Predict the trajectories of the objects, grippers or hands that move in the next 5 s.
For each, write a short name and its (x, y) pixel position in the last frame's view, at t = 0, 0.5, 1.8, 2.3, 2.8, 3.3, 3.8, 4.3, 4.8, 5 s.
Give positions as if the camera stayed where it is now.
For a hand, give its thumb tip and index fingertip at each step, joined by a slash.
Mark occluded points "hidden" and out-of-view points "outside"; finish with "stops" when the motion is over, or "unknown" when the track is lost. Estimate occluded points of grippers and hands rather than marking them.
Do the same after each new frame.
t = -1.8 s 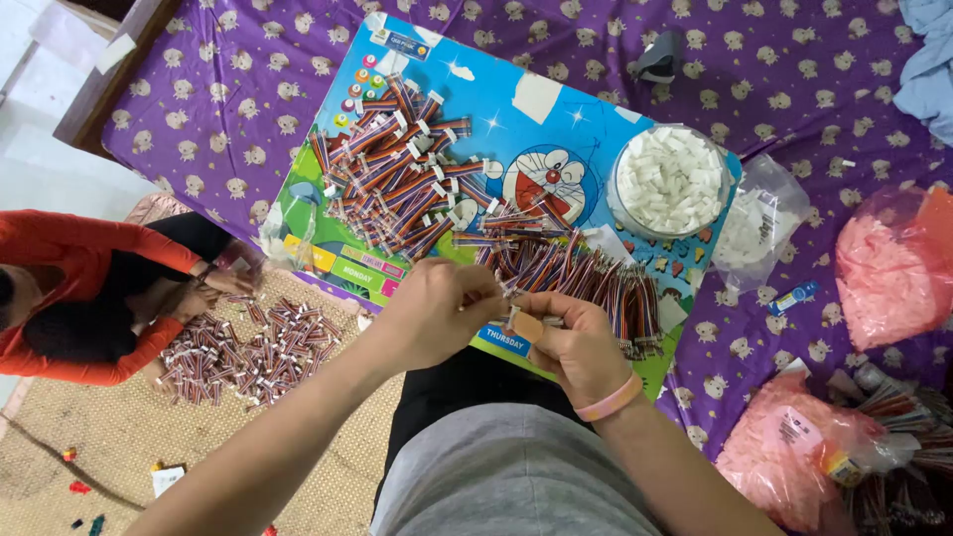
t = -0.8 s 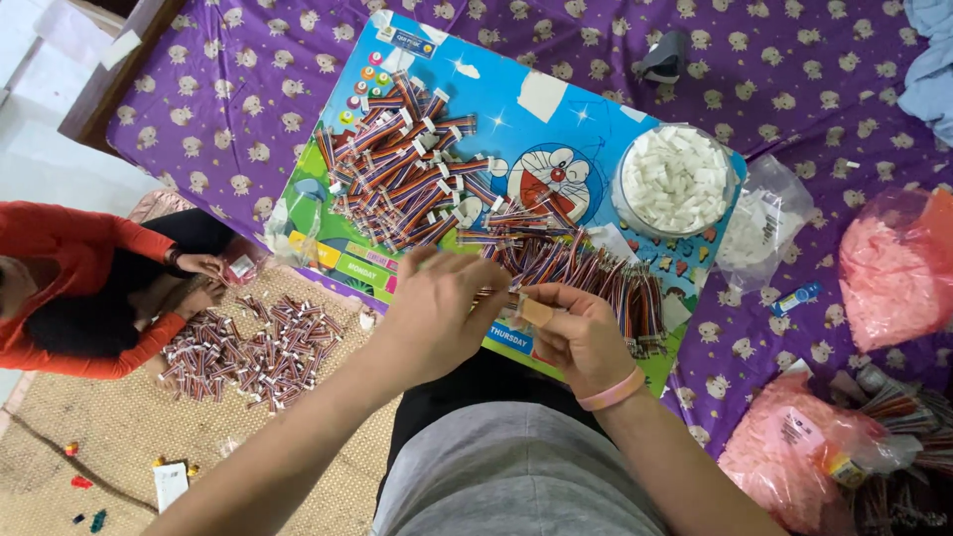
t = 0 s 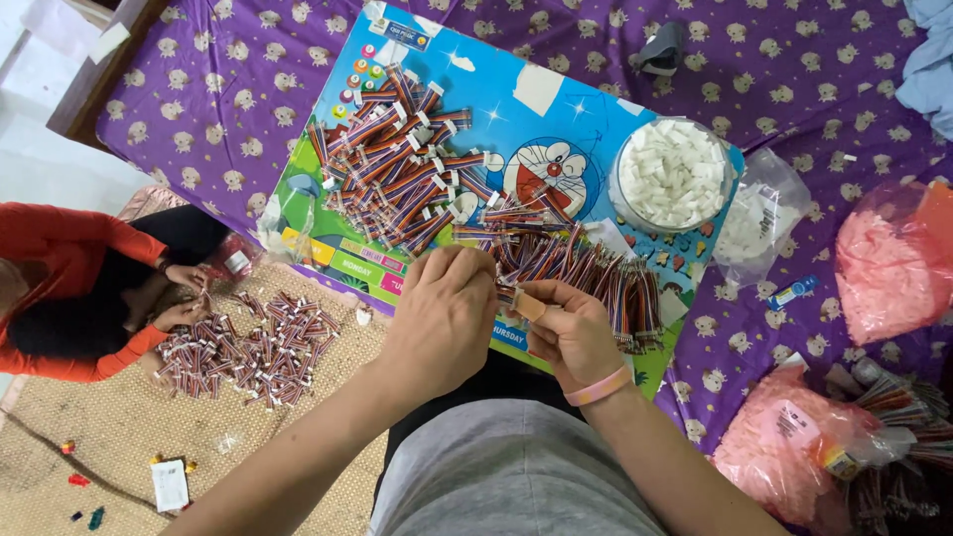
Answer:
multicolored ribbon cable: hidden hidden (555, 298) (546, 273) (512, 302) (510, 327) (488, 333) (488, 336) (442, 297) (438, 302)
left hand: (494, 301)/(483, 301) (494, 297)/(483, 303) (549, 307)/(536, 308) (550, 297)/(552, 297) (526, 270)/(542, 272) (549, 318)/(547, 330) (514, 322)/(517, 336) (511, 325)/(519, 337) (459, 265)/(473, 275) (455, 274)/(467, 282)
right hand: (523, 309)/(517, 297) (518, 312)/(512, 296) (565, 316)/(566, 328) (545, 311)/(526, 320) (545, 331)/(531, 341) (542, 276)/(525, 280) (538, 295)/(522, 272) (545, 297)/(528, 290) (561, 307)/(547, 278) (553, 311)/(543, 280)

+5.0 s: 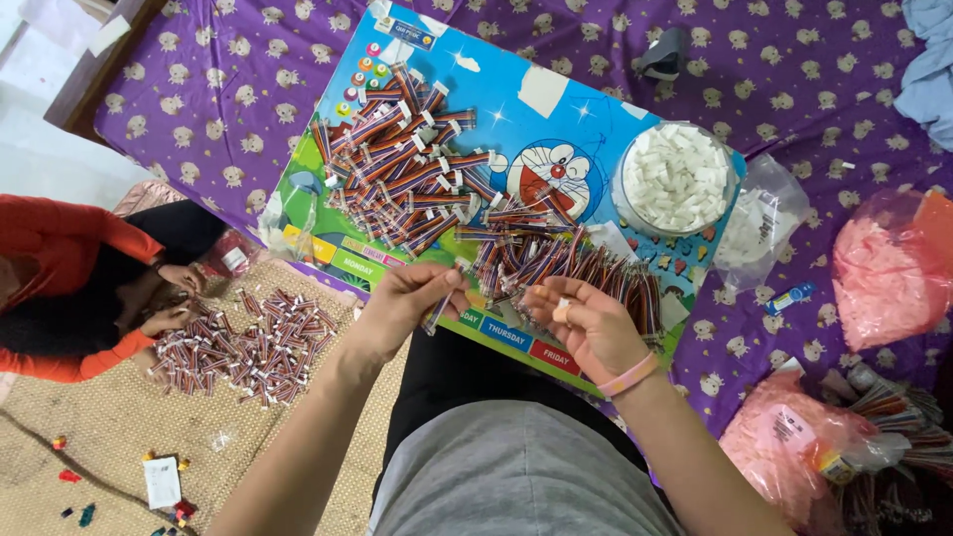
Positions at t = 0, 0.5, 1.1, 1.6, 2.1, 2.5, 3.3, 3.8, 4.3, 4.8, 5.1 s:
multicolored ribbon cable: (442, 302) (492, 338) (487, 349) (469, 352) (473, 347) (482, 341) (493, 317) (490, 312) (497, 316) (503, 310) (484, 250)
left hand: (460, 275)/(472, 283) (520, 326)/(525, 336) (520, 358)/(524, 364) (506, 347)/(504, 364) (508, 349)/(507, 359) (509, 348)/(511, 354) (510, 330)/(514, 336) (504, 327)/(507, 346) (501, 320)/(484, 340) (502, 318)/(492, 335) (464, 203)/(447, 145)
right hand: (557, 313)/(546, 282) (531, 327)/(516, 296) (532, 334)/(519, 326) (536, 332)/(521, 323) (541, 334)/(525, 319) (541, 338)/(527, 324) (520, 324)/(519, 312) (522, 313)/(522, 306) (519, 323)/(517, 318) (516, 320)/(512, 313) (645, 308)/(642, 311)

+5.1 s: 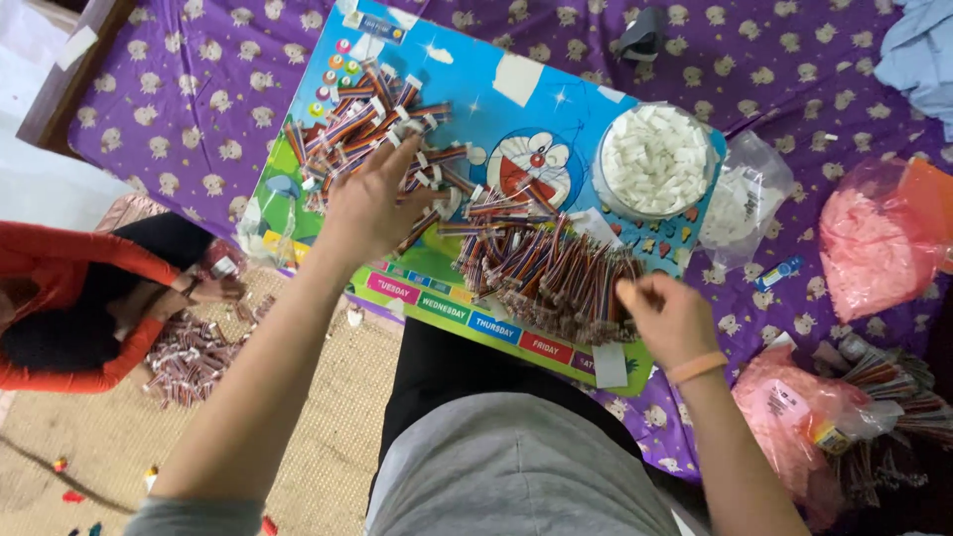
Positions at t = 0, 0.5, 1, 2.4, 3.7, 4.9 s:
multicolored ribbon cable: (462, 242) (429, 151) stops
multicolored ribbon cable: (627, 283) (624, 287) (536, 272) (485, 308) (463, 333) (487, 309)
left hand: (440, 196)/(420, 138) (542, 301)/(548, 293) (542, 280)/(523, 306) (505, 291)/(512, 298) (495, 334)/(506, 339) (506, 327)/(510, 336)
right hand: (630, 291)/(627, 295) (632, 304)/(631, 337) (564, 296)/(537, 340) (540, 299)/(524, 257) (535, 318)/(519, 300) (513, 315)/(510, 305)

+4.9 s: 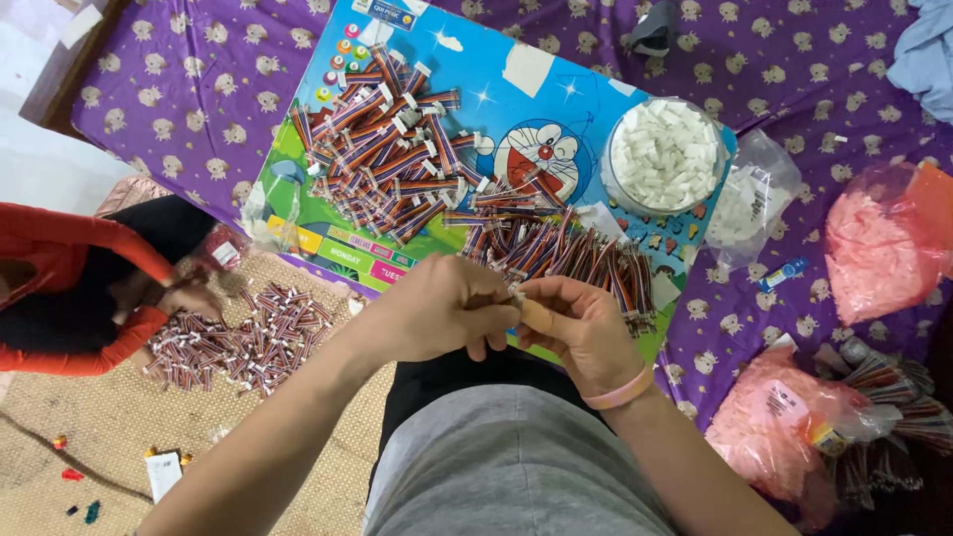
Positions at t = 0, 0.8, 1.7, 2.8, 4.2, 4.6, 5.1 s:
multicolored ribbon cable: (494, 301) (487, 293) (493, 278) hidden hidden hidden hidden
multicolored ribbon cable: hidden hidden hidden hidden hidden (468, 229) (470, 258)
handful of white plastic connectors: hidden hidden hidden hidden (700, 135) (698, 162) (615, 236)
left hand: (514, 319)/(518, 329) (498, 308)/(506, 326) (511, 288)/(501, 273) (439, 200)/(444, 192) (458, 207)/(459, 208) (464, 238)/(452, 241) (481, 258)/(473, 282)
right hand: (520, 307)/(517, 298) (521, 297)/(518, 290) (532, 284)/(529, 269) (606, 190)/(603, 188) (741, 83)/(706, 112) (706, 140)/(716, 105) (466, 278)/(460, 288)

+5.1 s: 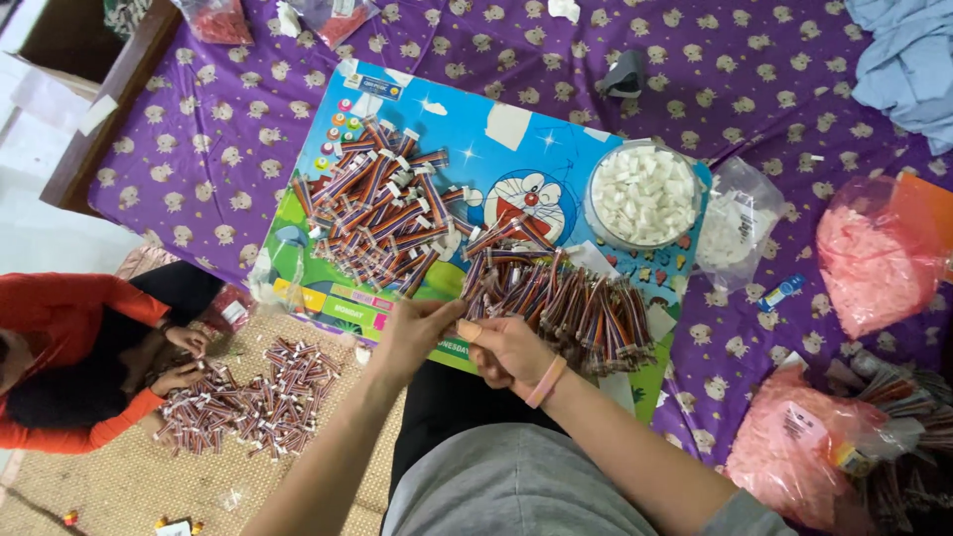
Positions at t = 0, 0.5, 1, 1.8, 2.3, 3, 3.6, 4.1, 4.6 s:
multicolored ribbon cable: (465, 305) (478, 357) (470, 379) (465, 349) (452, 357) (465, 368) (460, 368) (444, 373) (448, 366)
handful of white plastic connectors: (601, 273) (518, 362) (526, 348) (541, 322) (525, 337) (523, 339) (539, 350) stops
left hand: (475, 304)/(469, 328) (491, 353)/(496, 365) (488, 347)/(498, 357) (496, 347)/(499, 358) (472, 340)/(485, 353) (490, 370)/(504, 373) (484, 373)/(495, 375) (480, 372)/(489, 375) (481, 367)/(487, 373)
right hand: (462, 324)/(457, 334) (480, 379)/(473, 376) (512, 334)/(494, 337) (491, 310)/(486, 312) (521, 318)/(490, 304) (504, 341)/(491, 337) (513, 353)/(498, 337) stops

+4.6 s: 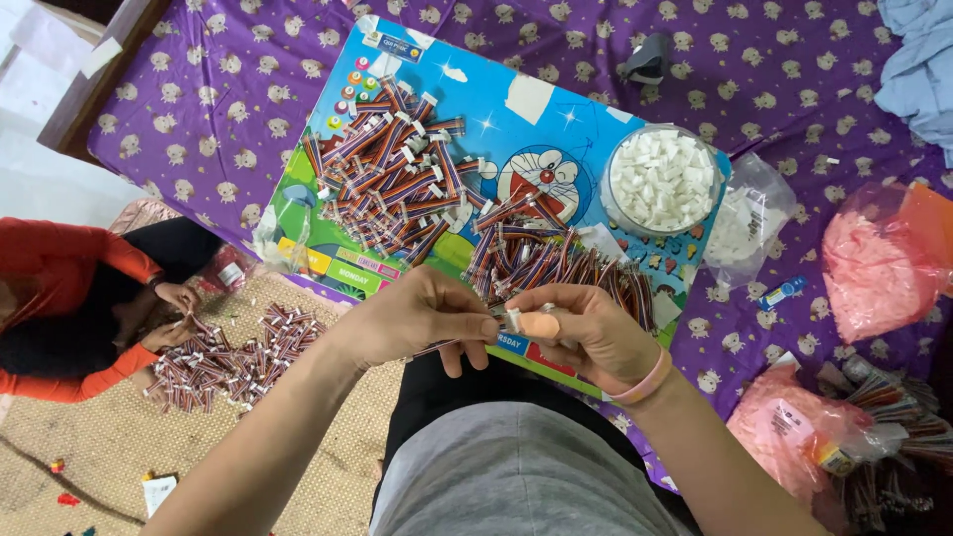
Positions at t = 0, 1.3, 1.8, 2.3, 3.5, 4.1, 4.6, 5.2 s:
multicolored ribbon cable: (462, 333) (478, 338) (484, 327) (485, 319) (493, 329) (488, 321) (470, 333) (494, 307)
handful of white plastic connectors: (552, 320) (542, 320) (539, 323) (536, 317) (540, 323) (529, 324) (531, 310) (538, 302)
left hand: (497, 336)/(502, 343) (474, 343)/(486, 369) (488, 345)/(489, 363) (480, 328)/(474, 351) (484, 332)/(480, 352) (481, 331)/(470, 347) (478, 310)/(481, 326) (489, 308)/(477, 314)
right hand: (527, 327)/(513, 308) (507, 331)/(505, 326) (503, 330)/(501, 323) (500, 325)/(501, 319) (502, 329)/(505, 325) (493, 326)/(493, 322) (503, 324)/(498, 320) (507, 318)/(501, 310)

